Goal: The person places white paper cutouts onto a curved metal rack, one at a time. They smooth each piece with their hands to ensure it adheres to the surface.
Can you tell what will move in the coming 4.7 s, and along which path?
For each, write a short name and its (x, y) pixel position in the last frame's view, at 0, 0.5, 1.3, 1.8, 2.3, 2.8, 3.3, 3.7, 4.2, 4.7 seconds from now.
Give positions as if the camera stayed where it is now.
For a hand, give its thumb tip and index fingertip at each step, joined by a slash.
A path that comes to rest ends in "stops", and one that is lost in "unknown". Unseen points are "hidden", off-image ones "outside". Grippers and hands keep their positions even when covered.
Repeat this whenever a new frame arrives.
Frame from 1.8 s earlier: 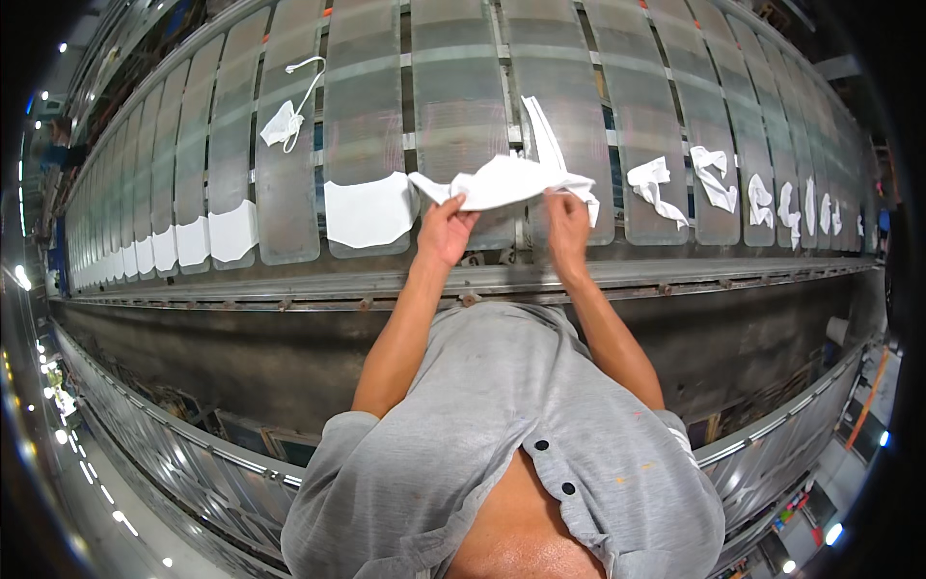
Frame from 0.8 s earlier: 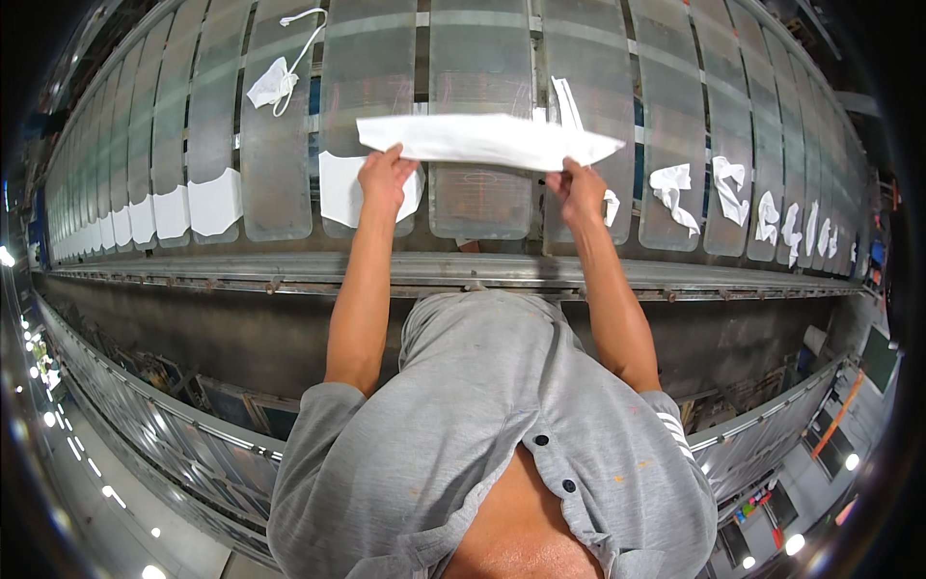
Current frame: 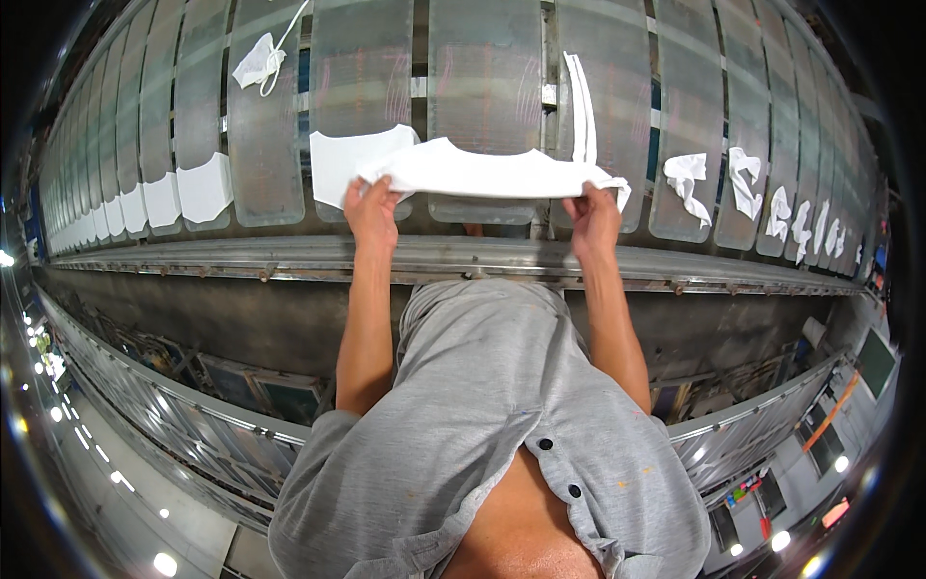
white fabric cutout: (485, 172) (488, 78) (483, 158) (483, 164) stops
left hand: (385, 177)/(369, 167) (379, 94)/(365, 79) (401, 182)/(376, 161) (398, 186)/(373, 165) (397, 189)/(373, 167) (397, 190)/(373, 169) (398, 191)/(374, 168) (408, 177)/(361, 156) (538, 192)/(506, 138) (478, 198)/(437, 149)
right hand: (587, 186)/(587, 183) (590, 110)/(605, 95) (570, 179)/(581, 171) (567, 187)/(578, 179) (566, 189)/(576, 180) stops

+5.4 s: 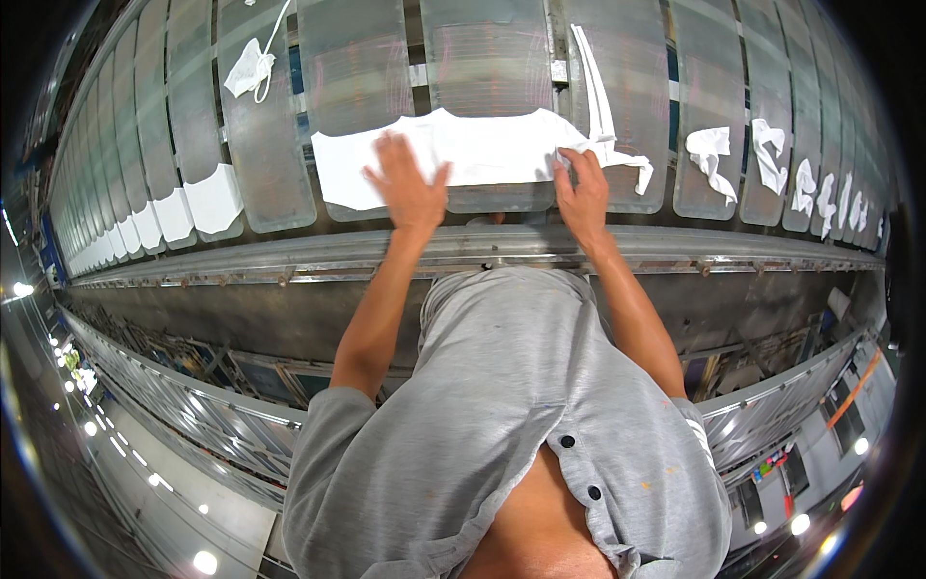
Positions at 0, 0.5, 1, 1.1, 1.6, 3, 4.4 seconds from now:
left hand: (447, 164)/(398, 135) (477, 173)/(433, 141) (444, 146)/(433, 132) (449, 162)/(442, 148) (471, 175)/(465, 171) (474, 185)/(476, 178) (471, 200)/(478, 196)
right hand: (556, 166)/(562, 151) (546, 151)/(559, 154) (556, 112)/(559, 104) (564, 126)/(568, 119) (544, 175)/(540, 161) (539, 183)/(534, 175) (533, 203)/(531, 195)

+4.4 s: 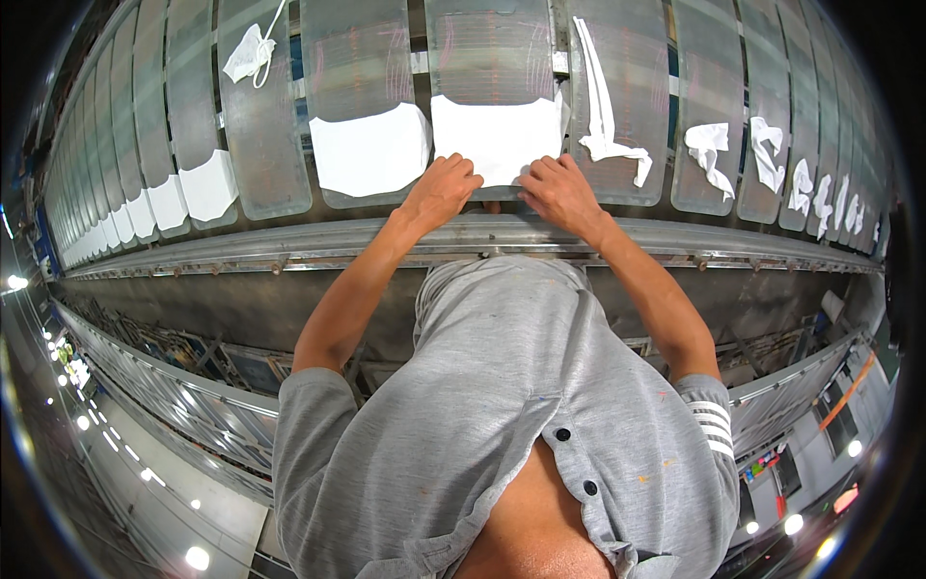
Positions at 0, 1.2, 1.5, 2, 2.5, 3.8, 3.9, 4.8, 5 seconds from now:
white fabric cutout: (602, 133) (602, 133) (602, 133) (602, 133) (602, 133) (643, 151) (637, 152) (630, 94) (612, 140)
left hand: (469, 189)/(476, 185) (523, 167)/(519, 129) (557, 173)/(540, 119) (495, 162)/(457, 115) (550, 158)/(517, 107) (614, 138)/(607, 131) (611, 141)/(606, 134) (544, 80)/(537, 85) (534, 128)/(529, 144)
right hand: (532, 193)/(529, 185) (522, 216)/(521, 198) (566, 211)/(567, 203) (616, 206)/(614, 202) (633, 185)/(635, 177) (681, 187)/(675, 189) (674, 185)/(661, 189) (669, 115)/(669, 126) (649, 150)/(654, 166)

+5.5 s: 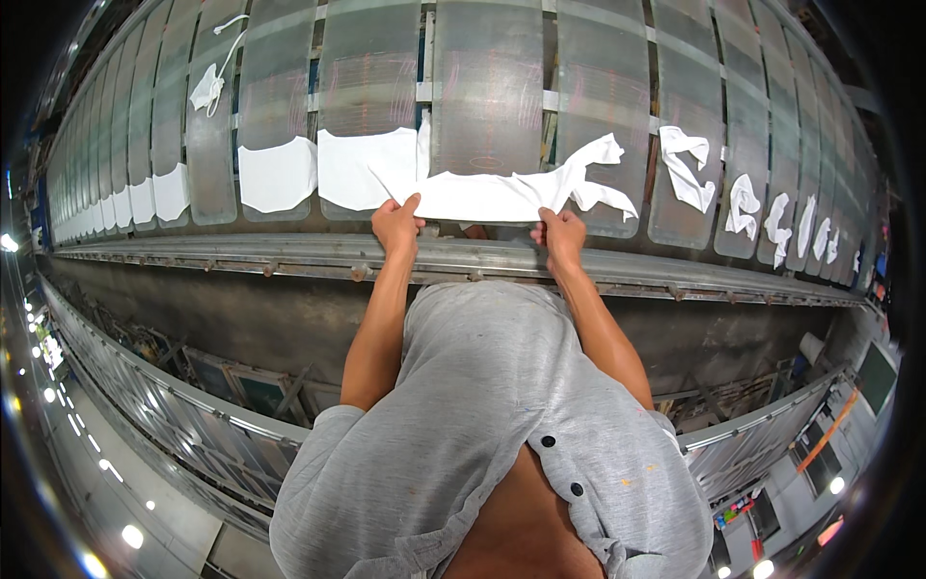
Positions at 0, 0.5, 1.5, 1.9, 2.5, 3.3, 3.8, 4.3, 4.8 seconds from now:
white fabric cutout: (480, 198) (486, 177) (492, 200) (492, 91) (478, 115) (482, 157) (486, 165) stops
left hand: (416, 193)/(411, 207) (393, 178)/(391, 175) (399, 193)/(398, 195) (384, 91)/(380, 86) (389, 135)/(380, 143) (391, 179)/(382, 190) (396, 186)/(388, 202) stops
right hand: (543, 208)/(546, 216) (569, 183)/(567, 176) (591, 209)/(587, 212) (605, 115)/(605, 112) (574, 148)/(580, 157) (573, 192)/(579, 201) (579, 195)/(587, 206) (577, 198)/(584, 210) (576, 201)/(584, 213)

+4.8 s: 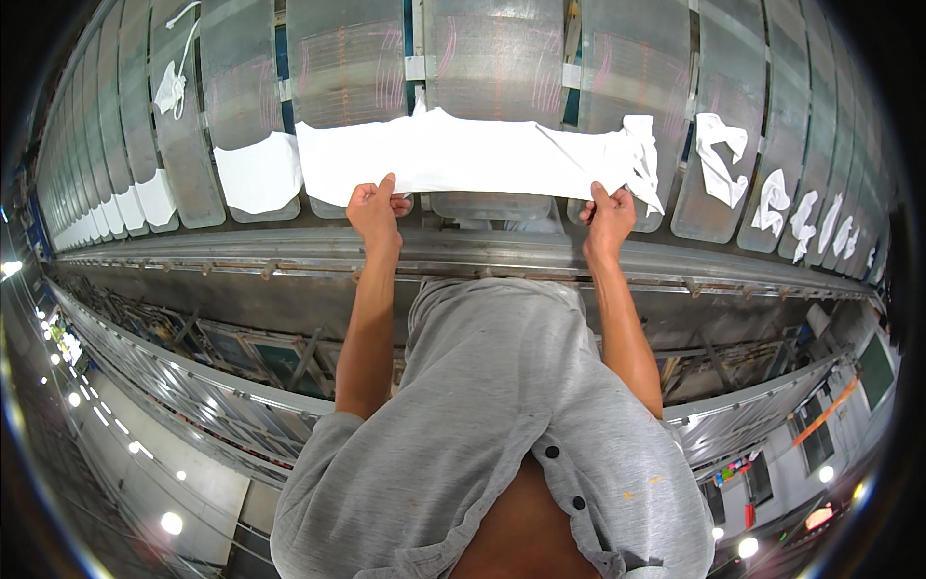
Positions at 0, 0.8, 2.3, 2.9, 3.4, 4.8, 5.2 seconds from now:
left hand: (389, 175)/(383, 191) (530, 172)/(498, 116) (551, 197)/(534, 133) (398, 150)/(352, 138) (454, 157)/(417, 127) (467, 170)/(479, 162) (474, 179)/(475, 166)
right hand: (595, 184)/(604, 197) (587, 178)/(586, 191) (546, 136)/(552, 125) (580, 147)/(591, 133) (555, 173)/(560, 160) (533, 175)/(532, 167) (528, 181)/(531, 172)

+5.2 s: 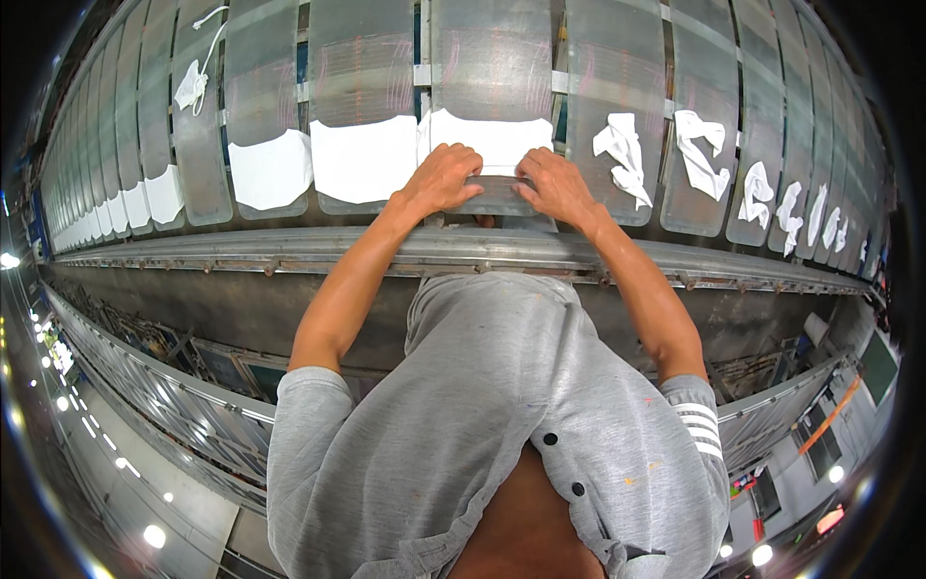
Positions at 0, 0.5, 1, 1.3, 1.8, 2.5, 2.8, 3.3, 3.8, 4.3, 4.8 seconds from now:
left hand: (473, 182)/(474, 169) (473, 183)/(474, 174) (465, 194)/(469, 189) (462, 198)/(468, 193) (464, 209)/(471, 204) (504, 190)/(497, 140) (549, 193)/(531, 133) (576, 198)/(557, 138) (483, 178)/(444, 132) (475, 162)/(440, 125) (677, 216)/(671, 190)
right hand: (523, 182)/(526, 174) (521, 186)/(524, 178) (524, 194)/(525, 191) (527, 198)/(523, 193) (526, 206)/(524, 203) (536, 210)/(530, 197) (552, 139)/(555, 124) (565, 130)/(575, 119) (576, 187)/(582, 180) (545, 211)/(550, 205) (641, 199)/(638, 197)

